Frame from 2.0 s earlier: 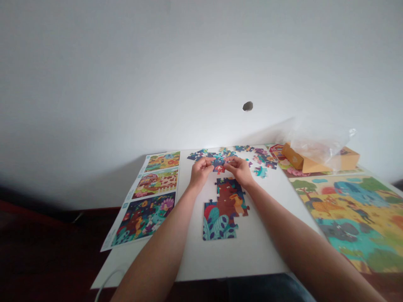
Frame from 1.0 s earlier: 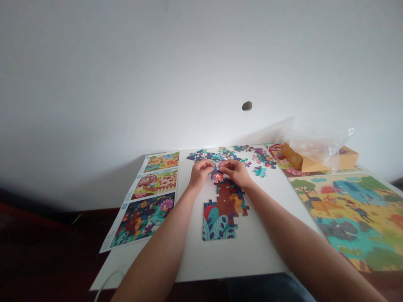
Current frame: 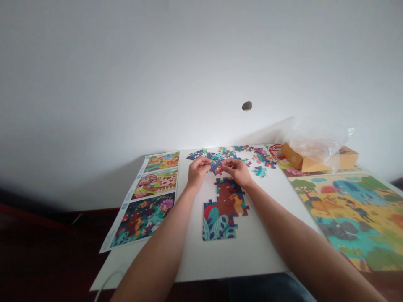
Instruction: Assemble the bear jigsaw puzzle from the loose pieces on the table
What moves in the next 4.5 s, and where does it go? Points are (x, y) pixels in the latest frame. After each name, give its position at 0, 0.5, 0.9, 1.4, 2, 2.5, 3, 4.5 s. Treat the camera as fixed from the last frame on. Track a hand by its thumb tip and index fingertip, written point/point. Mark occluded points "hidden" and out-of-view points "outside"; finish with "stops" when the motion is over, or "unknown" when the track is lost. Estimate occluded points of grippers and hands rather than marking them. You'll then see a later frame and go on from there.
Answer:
dark puzzle piece with red flower: (217, 167) (218, 163) (218, 164) (218, 165) (210, 190) (210, 194) stops
left hand: (212, 166)/(211, 163) (217, 164)/(213, 162) (215, 163)/(215, 158) (216, 165)/(215, 162) (207, 162)/(216, 162) (210, 162)/(220, 167) stops
right hand: (221, 167)/(222, 166) (221, 166)/(223, 161) (224, 163)/(223, 161) (224, 164)/(222, 162) (214, 187)/(214, 185) (216, 190)/(214, 188) (216, 190)/(215, 189) (220, 190)/(215, 191)

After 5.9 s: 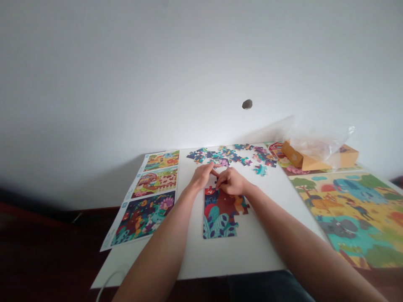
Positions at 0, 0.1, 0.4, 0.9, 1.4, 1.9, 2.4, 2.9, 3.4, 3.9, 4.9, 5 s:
purple puzzle piece with orange spot: hidden hidden hidden hidden hidden hidden hidden hidden hidden (250, 158) (241, 162) (237, 164)
left hand: (213, 162)/(222, 167) (213, 162)/(222, 167) (213, 162)/(222, 167) (213, 162)/(221, 167) (213, 162)/(221, 167) (213, 162)/(222, 167) (215, 163)/(224, 168) (215, 164)/(224, 175) (214, 164)/(223, 177) (215, 163)/(224, 177) (207, 163)/(210, 167) (207, 165)/(209, 169)
right hand: (225, 186)/(216, 192) (225, 186)/(215, 190) (225, 186)/(213, 188) (223, 190)/(212, 194) (223, 189)/(212, 191) (217, 192)/(209, 190) (220, 194)/(212, 193) (249, 163)/(265, 158) (253, 163)/(257, 161) (253, 163)/(253, 157) (242, 163)/(245, 163) (239, 166)/(242, 166)

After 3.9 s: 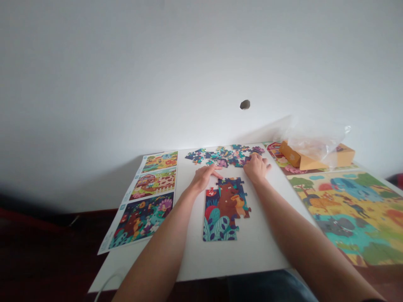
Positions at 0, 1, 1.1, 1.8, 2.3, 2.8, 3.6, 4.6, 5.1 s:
purple puzzle piece with orange spot: (248, 159) (240, 162) (236, 165) (232, 160) (219, 169) (215, 163) stops
left hand: (213, 164)/(222, 178) (205, 164)/(209, 167) (205, 165)/(208, 170) (214, 169)/(215, 159) (212, 174)/(215, 159) (212, 170)/(211, 157) stops
right hand: (251, 163)/(251, 158) (240, 163)/(243, 164) (238, 166)/(240, 167) (231, 162)/(232, 161) (220, 168)/(218, 163) (223, 172)/(219, 158) (221, 169)/(220, 158) stops

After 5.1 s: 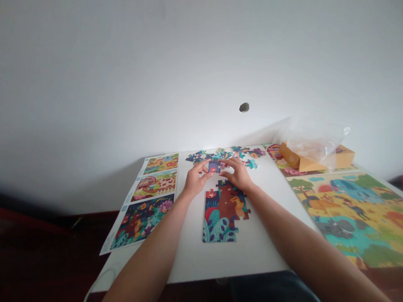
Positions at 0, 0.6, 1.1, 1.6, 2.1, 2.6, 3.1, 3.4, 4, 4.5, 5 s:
purple puzzle piece with orange spot: (214, 167) (212, 178) (212, 183) stops
left hand: (213, 172)/(210, 160) (209, 173)/(209, 174) (210, 176)/(210, 178) (210, 177)/(210, 179) (212, 187)/(213, 170) (210, 187)/(211, 168) (211, 189)/(213, 170) (211, 189)/(213, 179) stops
right hand: (220, 172)/(219, 161) (218, 186)/(216, 173) (218, 180)/(218, 178) (217, 181)/(218, 179) (217, 182)/(218, 179) (216, 183)/(217, 180) (216, 183)/(217, 180) (221, 178)/(217, 176) (226, 181)/(216, 182) stops

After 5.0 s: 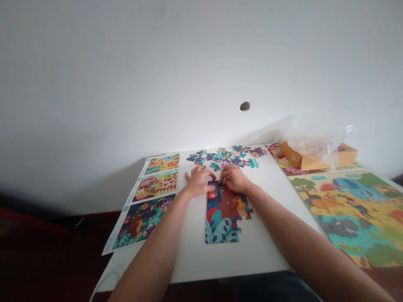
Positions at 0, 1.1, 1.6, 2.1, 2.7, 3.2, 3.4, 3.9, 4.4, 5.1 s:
partly assembled bear puzzle: (226, 211) (226, 211) (226, 210) (222, 209) (220, 207) stops
right hand: (228, 179)/(219, 183) (227, 180)/(219, 183) (227, 181)/(219, 184) (226, 181)/(217, 183) (227, 180)/(218, 182) (227, 177)/(220, 177) (237, 170)/(233, 165) (240, 167)/(239, 157) (236, 166)/(236, 160) (231, 168)/(232, 164)

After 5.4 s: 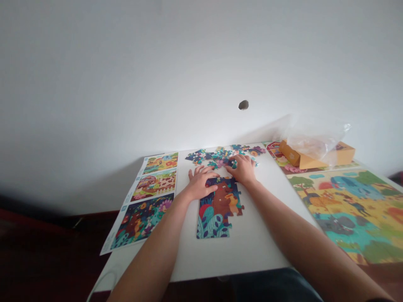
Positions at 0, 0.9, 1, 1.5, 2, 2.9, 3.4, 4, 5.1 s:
navy and teal puzzle piece: (231, 164) (212, 171) (212, 171) (214, 168) (215, 168) (216, 168) (233, 161) hidden hidden
left hand: (216, 188)/(219, 177) (209, 166)/(208, 162) (209, 165)/(208, 161) (212, 170)/(211, 162) (216, 175)/(216, 162) (213, 173)/(213, 161) (213, 176)/(212, 173) (215, 178)/(216, 169) (214, 177)/(215, 171)
right hand: (228, 166)/(230, 160) (218, 173)/(217, 172) (218, 172)/(218, 175) (218, 171)/(220, 173) (222, 166)/(222, 168) (223, 172)/(220, 161) (237, 168)/(234, 157) (220, 175)/(218, 169) (228, 171)/(226, 168)

